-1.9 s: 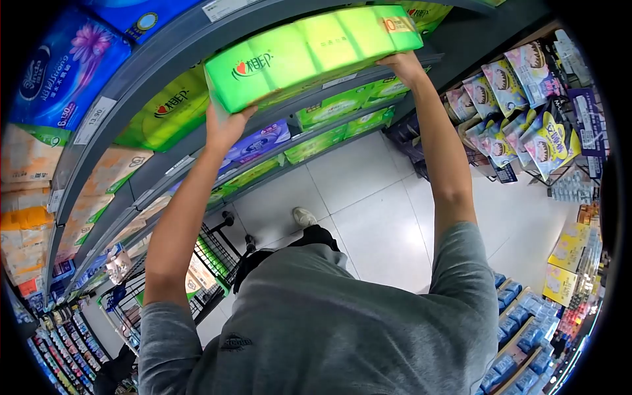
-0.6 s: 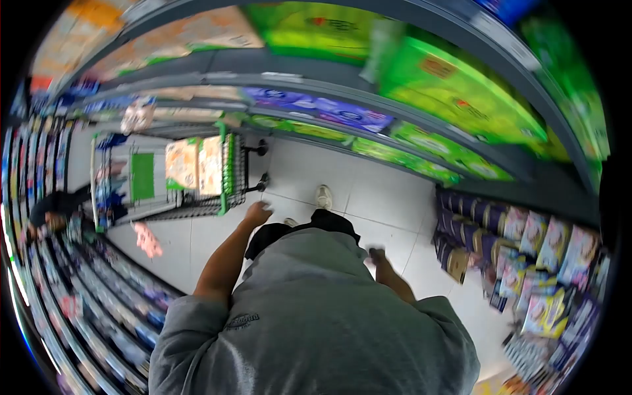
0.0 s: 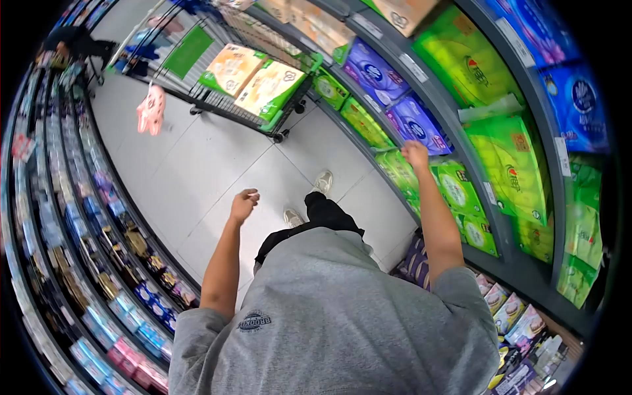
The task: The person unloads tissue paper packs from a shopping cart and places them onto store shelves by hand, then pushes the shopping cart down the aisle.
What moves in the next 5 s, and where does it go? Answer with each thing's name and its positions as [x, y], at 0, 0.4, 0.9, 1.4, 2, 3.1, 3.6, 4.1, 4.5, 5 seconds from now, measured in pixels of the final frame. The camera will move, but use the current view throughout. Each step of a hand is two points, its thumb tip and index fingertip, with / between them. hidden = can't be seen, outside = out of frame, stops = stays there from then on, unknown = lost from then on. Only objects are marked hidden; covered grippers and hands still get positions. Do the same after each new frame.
peach Face tissue 6-pack: [270, 90] [270, 90] [270, 90] [270, 90] [264, 97] [241, 79] outside hidden hidden hidden
black wire shopping cart with green trim: [222, 64] [222, 64] [210, 66] [207, 61] [215, 47] stops
left hand: [255, 196]/[255, 192] [230, 278]/[232, 278] [210, 231]/[213, 231] [189, 126]/[193, 125] [236, 83]/[238, 80] [231, 56]/[234, 55] outside unknown
right hand: [404, 149]/[401, 148] [285, 203]/[285, 197] [251, 136]/[254, 117] [228, 117]/[238, 114] [263, 100]/[275, 106] [249, 65]/[256, 76] [255, 2]/outside unknown

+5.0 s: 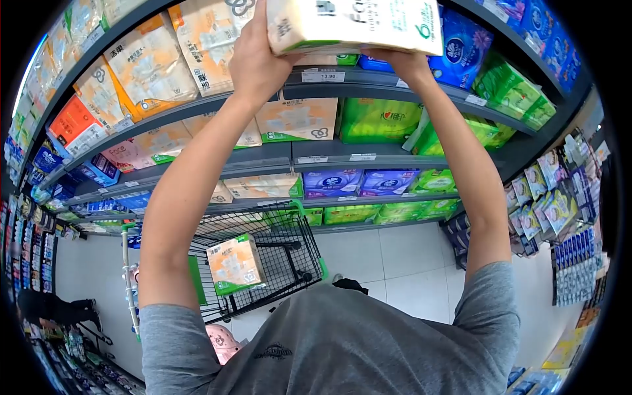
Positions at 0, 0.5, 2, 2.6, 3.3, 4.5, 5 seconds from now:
peach Face tissue 6-pack: [354, 25] [367, 24] hidden hidden hidden hidden hidden
peach Face tissue 8-pack: [235, 265] [235, 265] [235, 265] [235, 265] [220, 268] [176, 190] [276, 146]
black wire shopping cart with green trim: [232, 267] [232, 267] [232, 267] [208, 282] [232, 262] stops
left hand: [311, 50]/[292, 10] [339, 47]/[324, 13] [270, 186]/[260, 175] [237, 296]/[235, 302] [204, 275]/[202, 278] [147, 232]/[137, 222] [235, 158]/[234, 153]
right hand: [364, 51]/[371, 29] [387, 49]/[392, 34] [334, 159]/[335, 155] [276, 248]/[276, 247] [219, 261]/[226, 263] [220, 211]/[222, 188] [315, 140]/[322, 112]

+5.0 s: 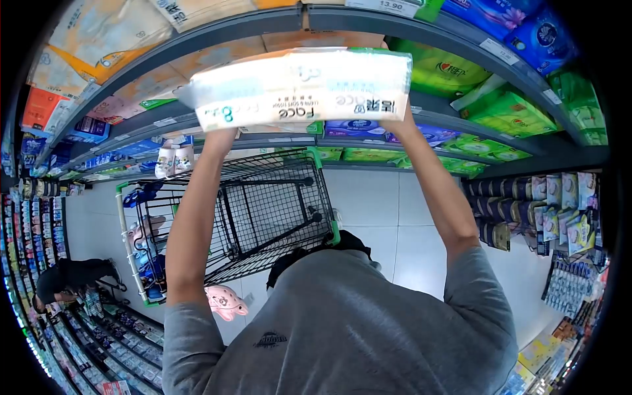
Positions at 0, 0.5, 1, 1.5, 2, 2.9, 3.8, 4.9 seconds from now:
peach Face tissue 8-pack: [299, 91] [322, 67] [327, 66] stops
black wire shopping cart with green trim: [237, 219] [237, 219] [237, 219] [226, 224] [223, 228] [236, 250] [283, 255] [270, 277]
left hand: [239, 107]/[238, 99] [284, 76]/[277, 65] [281, 181]/[277, 172] [263, 270]/[255, 270] [269, 279]/[255, 272] [285, 296]/[269, 289] [323, 250]/[316, 255] [353, 274]/[343, 277]
right hand: [362, 93]/[379, 55] [358, 81]/[371, 65] [372, 98]/[380, 86] [326, 233]/[334, 226] [322, 227]/[331, 227] [328, 197]/[334, 192] [400, 193]/[397, 193] [416, 165]/[409, 169]

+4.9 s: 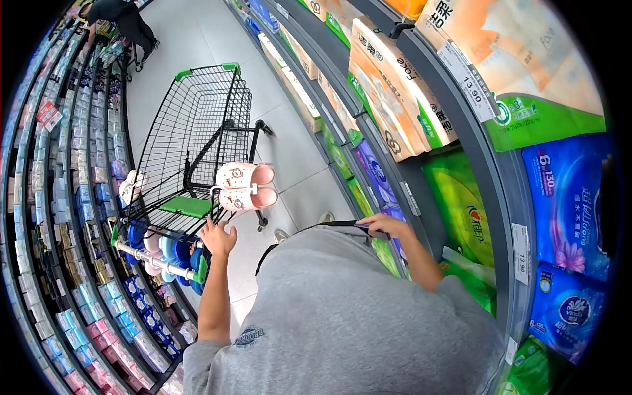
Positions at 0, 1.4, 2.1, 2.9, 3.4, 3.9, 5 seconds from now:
black wire shopping cart with green trim: [193, 158] [188, 162] [181, 159] [187, 134] [197, 128] [196, 150] [221, 284]
black smartphone: [373, 232] [362, 219] [361, 229] [338, 233] hidden hidden hidden
left hand: [232, 229]/[226, 223] [240, 211]/[236, 203] [251, 219]/[248, 213] [243, 196]/[241, 192] [179, 219]/[178, 223] [186, 234]/[187, 238] [232, 322]/[229, 319]
right hand: [365, 231]/[358, 228] [369, 208]/[354, 213] [367, 220]/[356, 225] [347, 241]/[346, 236] [246, 198]/[250, 194] [265, 211]/[256, 195] [299, 306]/[302, 305]

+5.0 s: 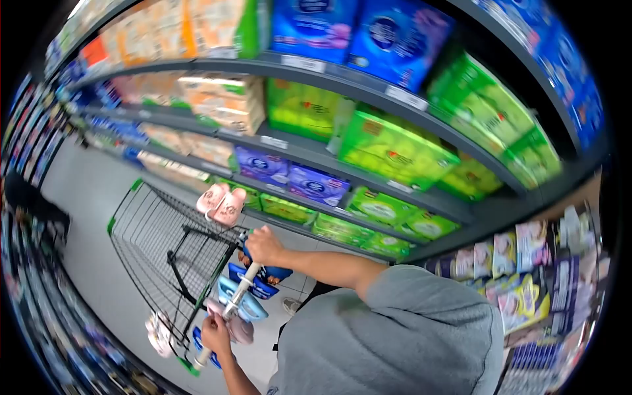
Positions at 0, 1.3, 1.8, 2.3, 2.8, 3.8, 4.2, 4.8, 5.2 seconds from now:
black wire shopping cart with green trim: [178, 262] [298, 309] [280, 319] [200, 299] [147, 266] [113, 200] [97, 183] [79, 171] [71, 172]
left hand: [216, 314]/[216, 319] [314, 363]/[311, 369] [306, 371]/[305, 376] [241, 355]/[241, 357] [181, 321]/[183, 324] [116, 234]/[118, 243] [100, 207]/[104, 217] [90, 182]/[87, 182] [81, 189]/[78, 189]
right hand: [251, 249]/[254, 249] [353, 300]/[352, 299] [348, 307]/[350, 307] [274, 289]/[280, 289] [212, 258]/[218, 258] [190, 197]/[193, 197] [285, 261]/[287, 264] [197, 289]/[202, 292] [158, 331]/[160, 332]

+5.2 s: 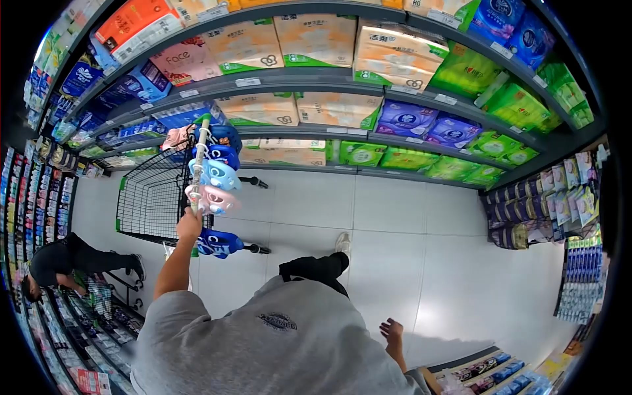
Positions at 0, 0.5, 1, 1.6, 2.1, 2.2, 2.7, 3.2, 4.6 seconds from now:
black wire shopping cart with green trim: [166, 193] [130, 196] [100, 199] [84, 193] [83, 177] [83, 173] [77, 171] [67, 178] [63, 175]
left hand: [201, 209]/[191, 212] [163, 206]/[158, 203] [128, 212]/[127, 209] [108, 205]/[108, 204] [101, 187]/[100, 187] [101, 185]/[99, 185] [90, 183]/[89, 181] [79, 187]/[78, 185] [66, 201]/[67, 199]
right hand: [390, 317]/[388, 318] [340, 358]/[339, 357] [226, 298]/[230, 299] [185, 250]/[191, 252] [165, 206]/[169, 210] [164, 198]/[168, 201] [147, 175]/[150, 177] [119, 207]/[122, 211] [73, 158]/[74, 154]

